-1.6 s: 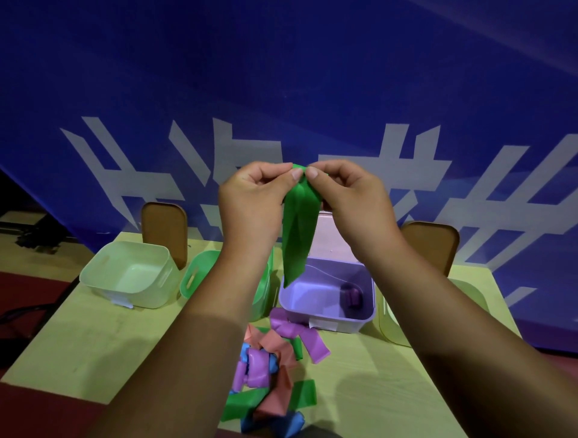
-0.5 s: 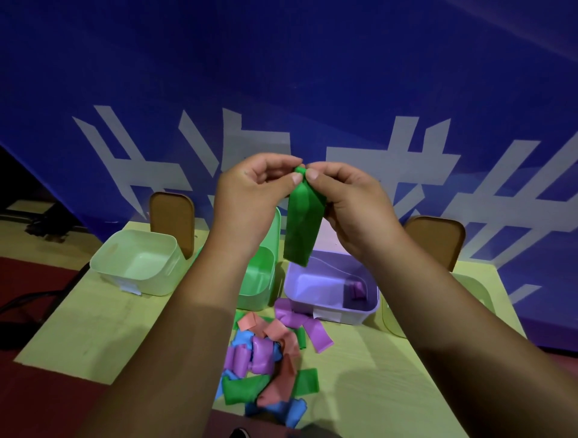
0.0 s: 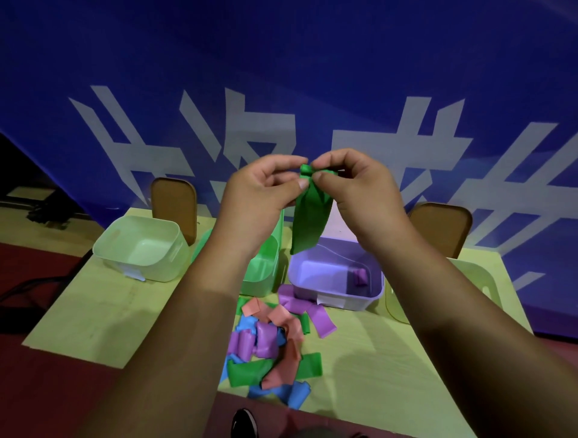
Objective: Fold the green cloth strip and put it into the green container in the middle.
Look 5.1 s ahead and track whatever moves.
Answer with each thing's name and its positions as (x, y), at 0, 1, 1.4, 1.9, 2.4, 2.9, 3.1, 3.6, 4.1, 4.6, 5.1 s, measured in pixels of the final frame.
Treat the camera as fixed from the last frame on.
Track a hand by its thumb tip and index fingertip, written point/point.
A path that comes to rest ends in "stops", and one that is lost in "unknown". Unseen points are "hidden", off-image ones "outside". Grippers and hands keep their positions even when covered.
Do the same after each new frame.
green cloth strip: (311, 208) (308, 205) (311, 196) (301, 207) (290, 208) (291, 204) (292, 207) (289, 202) (294, 215) (294, 214) (299, 210)
left hand: (301, 184)/(302, 162) (294, 166)/(296, 153) (301, 168)/(299, 157) (290, 171)/(277, 163) (284, 168)/(281, 160) (281, 170)/(272, 160) (286, 178)/(274, 166) (284, 178)/(280, 164) (289, 184)/(290, 173) (290, 180)/(288, 171) (288, 183)/(292, 182)
right hand: (318, 178)/(316, 168) (315, 162)/(313, 163) (316, 168)/(318, 156) (308, 165)/(308, 162) (309, 166)/(305, 165) (302, 166)/(304, 161) (302, 166)/(303, 157) (306, 163)/(306, 155) (310, 179)/(306, 167) (305, 176)/(303, 173) (304, 174)/(303, 168)

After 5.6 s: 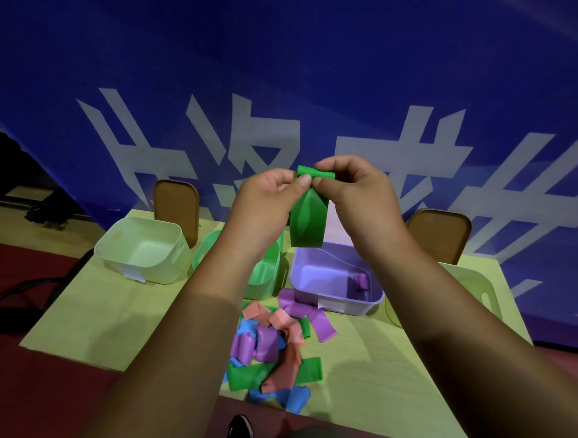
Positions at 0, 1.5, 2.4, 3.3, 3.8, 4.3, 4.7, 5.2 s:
green cloth strip: (309, 208) (302, 203) (296, 198) (299, 201) (296, 201) (296, 194) (294, 192) (300, 195)
left hand: (305, 178)/(310, 182) (293, 176)/(301, 171) (287, 169)/(297, 173) (293, 176)/(299, 173) (290, 182)/(296, 175) (292, 173)/(295, 175) (289, 179)/(290, 170) (298, 187)/(300, 181)
right hand: (317, 181)/(320, 169) (321, 171)/(313, 171) (311, 170)/(310, 164) (314, 176)/(311, 171) (312, 173)/(305, 176) (313, 182)/(308, 166) (313, 173)/(307, 171) (319, 185)/(312, 181)

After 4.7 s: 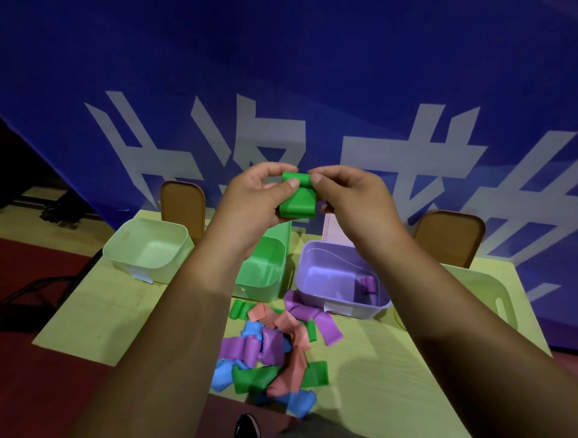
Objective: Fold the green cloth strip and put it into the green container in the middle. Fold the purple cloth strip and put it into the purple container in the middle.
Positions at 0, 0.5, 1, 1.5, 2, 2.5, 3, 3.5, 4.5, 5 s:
green cloth strip: (298, 196) (304, 200) (322, 196) (312, 210) (268, 226) (268, 266) (277, 276) stops
purple cloth strip: (241, 349) (241, 349) (241, 349) (241, 349) (241, 349) (241, 349) (241, 349) (241, 349) (221, 344) (240, 325)
left hand: (293, 183)/(294, 173) (302, 191)/(304, 184) (321, 196)/(305, 186) (308, 210)/(296, 200) (268, 226)/(259, 219) (268, 260)/(263, 257) (272, 265)/(271, 269) (267, 259)/(267, 261) (252, 363)/(252, 343) (236, 317)/(239, 314)
right hand: (318, 176)/(312, 174) (324, 189)/(316, 184) (331, 206)/(337, 194) (321, 221)/(327, 211) (269, 236)/(276, 227) (283, 257)/(283, 251) (282, 255)/(282, 251) (292, 257)/(283, 260) (271, 339)/(261, 338) (258, 342)/(246, 314)

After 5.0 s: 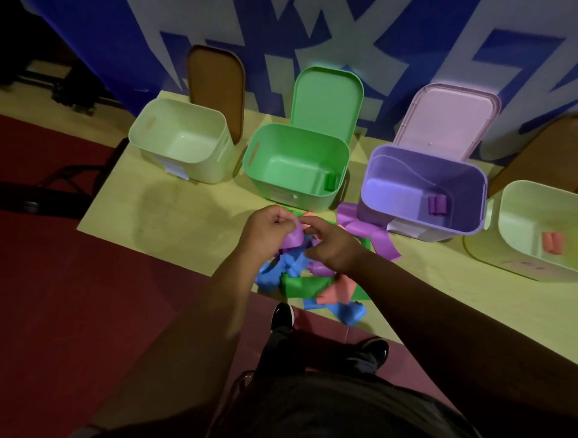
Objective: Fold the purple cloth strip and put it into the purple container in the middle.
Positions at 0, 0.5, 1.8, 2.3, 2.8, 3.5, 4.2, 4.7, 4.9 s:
purple cloth strip: (292, 236) (300, 158) (327, 156) (367, 112) (371, 127) (348, 71) (398, 19) outside outside
left hand: (290, 227)/(295, 225) (272, 128)/(288, 126) (300, 96)/(293, 121) (365, 119)/(372, 104) (384, 66)/(384, 12) outside outside outside outside
right hand: (314, 255)/(300, 225) (306, 153)/(303, 157) (414, 65)/(404, 82) (394, 48)/(374, 60) (421, 43)/(390, 71) (381, 15)/outside outside outside outside

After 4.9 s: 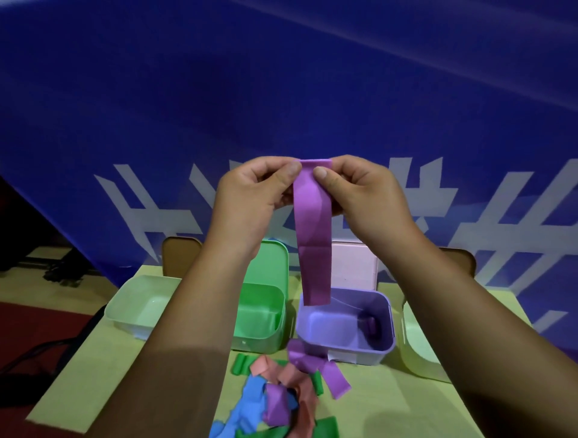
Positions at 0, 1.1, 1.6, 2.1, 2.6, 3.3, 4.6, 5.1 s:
purple cloth strip: (313, 230) (381, 268) (378, 269) (377, 258) (383, 254) (378, 236) (363, 243) (363, 240)
left hand: (292, 169)/(296, 167) (365, 200)/(368, 195) (362, 208)/(365, 199) (363, 200)/(368, 191) (364, 183)/(369, 188) (360, 172)/(367, 177) (349, 180)/(354, 177) (352, 175)/(356, 173)
right hand: (320, 171)/(313, 175) (394, 183)/(379, 211) (396, 195)/(377, 201) (391, 192)/(378, 193) (390, 186)/(380, 195) (387, 183)/(383, 193) (356, 225)/(351, 225) (359, 220)/(352, 220)

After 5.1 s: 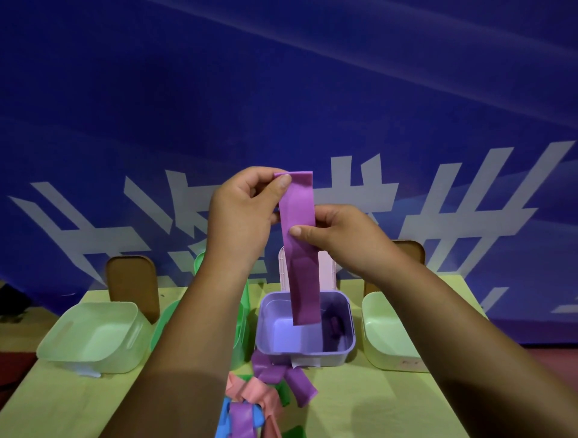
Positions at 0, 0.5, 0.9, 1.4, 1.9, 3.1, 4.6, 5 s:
purple cloth strip: (301, 246) (299, 231) (306, 251) (308, 247) (319, 255) (313, 248) (309, 270) (324, 280)
left hand: (281, 178)/(286, 177) (288, 179)/(293, 174) (291, 182)/(297, 184) (296, 189)/(302, 190) (301, 197)/(306, 191) (296, 205)/(300, 199) (297, 209)/(301, 210) (298, 228)/(299, 214)
right hand: (295, 225)/(290, 225) (311, 181)/(308, 175) (312, 184)/(306, 182) (317, 188)/(309, 188) (322, 190)/(316, 184) (314, 193)/(312, 201) (316, 217)/(316, 216) (320, 224)/(316, 214)

